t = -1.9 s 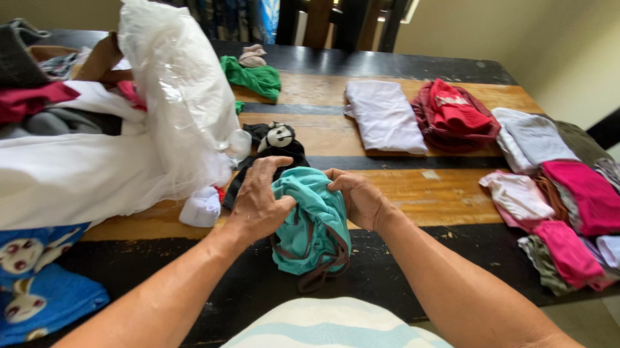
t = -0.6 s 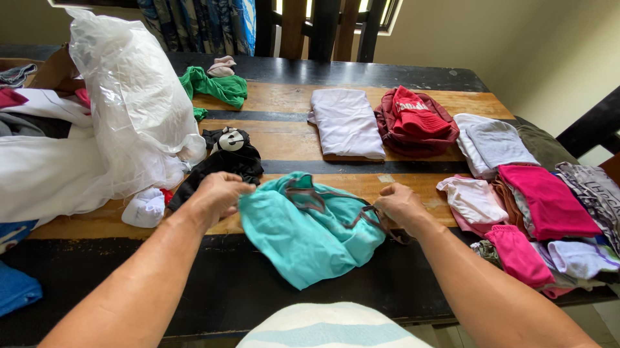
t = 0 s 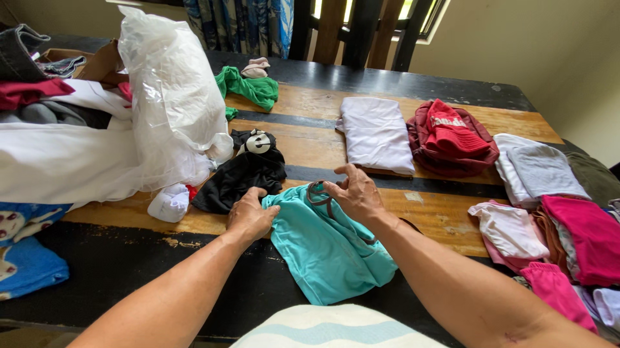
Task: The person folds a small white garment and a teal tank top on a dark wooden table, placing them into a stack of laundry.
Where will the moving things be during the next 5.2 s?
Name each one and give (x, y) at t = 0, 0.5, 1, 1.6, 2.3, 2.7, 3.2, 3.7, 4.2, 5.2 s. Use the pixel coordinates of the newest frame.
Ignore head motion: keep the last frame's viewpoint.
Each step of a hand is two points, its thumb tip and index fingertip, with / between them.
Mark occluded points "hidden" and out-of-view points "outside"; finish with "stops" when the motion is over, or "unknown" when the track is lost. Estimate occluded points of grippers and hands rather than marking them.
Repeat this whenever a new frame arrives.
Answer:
teal tank top with brown straps: (327, 242) (325, 230) (328, 223) (324, 212) (336, 199) (345, 221) (340, 238) (368, 229) (348, 246) (382, 208)
left hand: (278, 207)/(262, 192) (264, 178)/(269, 191) (294, 177)/(296, 178) (289, 202)/(272, 202) (274, 184)/(276, 187) (306, 250)/(302, 240) (298, 252)/(297, 272) (341, 249)/(305, 190) (293, 190)/(292, 196) (331, 228)/(325, 207)
right hand: (324, 185)/(339, 171) (338, 169)/(337, 171) (381, 170)/(377, 168) (387, 181)/(391, 173) (417, 185)/(409, 191) (407, 220)/(396, 206) (396, 244)/(390, 245) (417, 233)/(410, 191) (426, 193)/(416, 197) (459, 223)/(452, 224)

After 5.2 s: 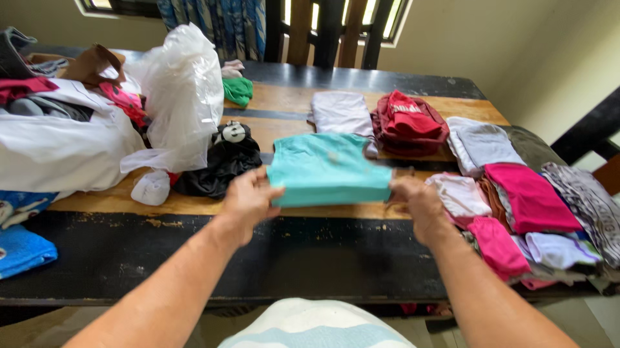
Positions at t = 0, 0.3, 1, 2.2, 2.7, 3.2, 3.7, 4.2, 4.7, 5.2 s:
teal tank top with brown straps: (327, 172) (327, 216) (329, 221) (325, 221) (328, 220) (328, 224) (327, 225) (338, 219) (335, 215) (328, 217)
left hand: (283, 188)/(279, 174) (287, 262)/(279, 251) (289, 270)/(283, 266) (287, 269)/(279, 252) (283, 267)/(277, 257) (280, 238)/(262, 235) (293, 176)/(301, 171) (272, 197)/(275, 193) (267, 220)/(256, 224) (261, 220)/(260, 225)
right hand: (394, 182)/(389, 184) (383, 240)/(385, 252) (383, 254)/(398, 264) (379, 253)/(382, 262) (379, 263)/(385, 265) (376, 268)/(386, 262) (380, 264)/(390, 257) (406, 224)/(411, 213) (397, 238)/(409, 249) (393, 256)/(399, 254)

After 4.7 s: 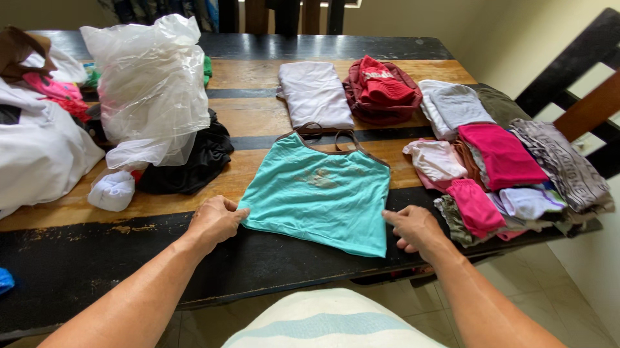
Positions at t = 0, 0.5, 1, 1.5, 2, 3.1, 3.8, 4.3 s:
teal tank top with brown straps: (320, 196) (313, 199) (303, 206) (309, 208) (326, 212) (315, 211) (310, 203) (310, 199)
left hand: (249, 210)/(238, 215) (242, 210)/(242, 216) (212, 183)/(218, 182) (235, 190)/(230, 180) (258, 220)/(245, 205) (228, 193)/(228, 190) (187, 195)/(193, 201) (205, 178)/(225, 168)
right hand: (383, 212)/(395, 221) (380, 230)/(386, 227) (398, 177)/(389, 167) (382, 192)/(381, 186) (390, 180)/(392, 187) (377, 184)/(377, 189) (395, 169)/(388, 164) (394, 155)/(374, 164)

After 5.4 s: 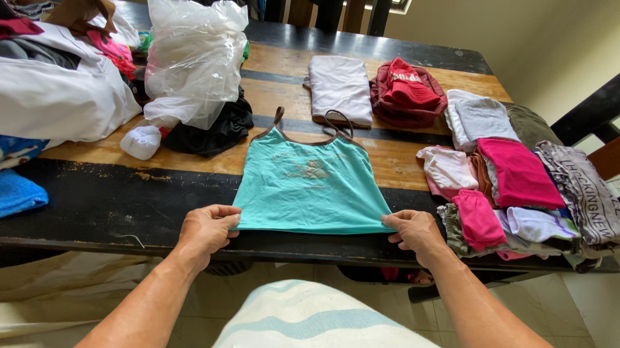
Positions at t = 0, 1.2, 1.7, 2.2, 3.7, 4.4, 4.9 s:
teal tank top with brown straps: (310, 186) (304, 194) (303, 195) (313, 194) (321, 194) stops
left hand: (241, 218)/(242, 214) (257, 155)/(247, 158) (256, 153)/(254, 143) (267, 149)/(262, 146) (344, 155)/(343, 135) (346, 157)/(354, 144) (347, 160)/(357, 144)
right hand: (383, 219)/(385, 222) (380, 224)/(393, 226) (378, 227)/(391, 230) (367, 148)/(375, 150) (349, 123)/(357, 121) (342, 115)/(344, 113) (334, 126)/(339, 124)

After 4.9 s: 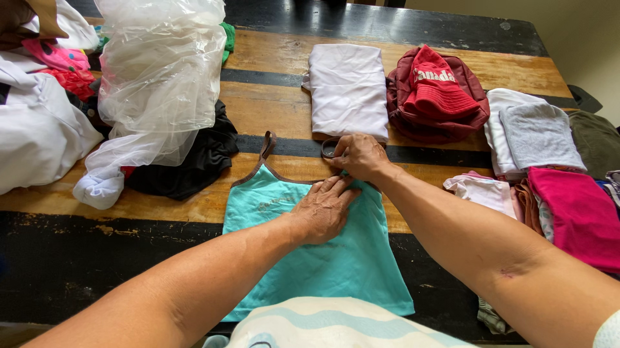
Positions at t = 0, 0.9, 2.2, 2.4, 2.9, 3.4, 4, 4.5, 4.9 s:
teal tank top with brown straps: (315, 249) (315, 249) (310, 256) (310, 256) (305, 256) (289, 248) stops
left hand: (344, 212)/(358, 188) (343, 213)/(359, 191) (335, 215)/(350, 198) (328, 203)/(341, 178) (336, 214)/(347, 181) (261, 149)/(253, 139) (259, 160)/(254, 156) (256, 149)/(251, 140) (258, 159)/(256, 156)
right hand: (330, 160)/(338, 155) (347, 147)/(353, 148) (354, 211)/(356, 205) (352, 220)/(355, 213) (355, 218)/(346, 211) (333, 218)/(331, 216) (330, 217)/(329, 214) stops

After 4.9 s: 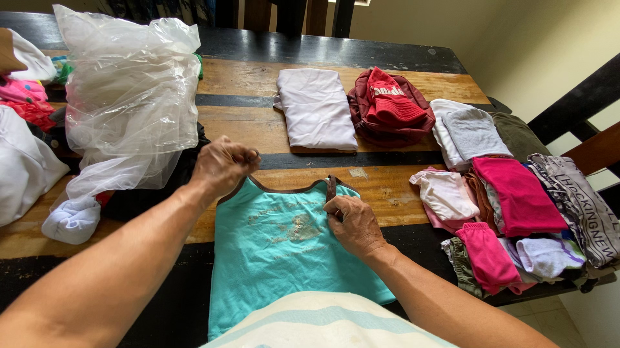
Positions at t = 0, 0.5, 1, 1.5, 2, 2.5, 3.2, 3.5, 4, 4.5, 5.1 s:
teal tank top with brown straps: (293, 248) (300, 254) (304, 255) (304, 255) (279, 262) (257, 263) (258, 261) (256, 254) (249, 255) (248, 249) (253, 259)
left hand: (256, 169)/(254, 166) (259, 197)/(256, 197) (266, 206)/(254, 192) (265, 204)/(268, 201) (255, 169)/(264, 194) (250, 189)/(250, 191) (250, 205)/(253, 194) (244, 191)/(247, 183) (236, 190)/(232, 182) (210, 213)/(202, 185) (267, 205)/(275, 202)
right hand: (329, 215)/(327, 212) (326, 194)/(332, 199) (327, 205)/(371, 187) (328, 201)/(343, 190) (289, 192)/(294, 178) (246, 223)/(257, 192) (299, 241)/(308, 231) (232, 328)/(222, 310) (213, 323)/(219, 311) (225, 314)/(230, 308) (313, 291)/(318, 291)

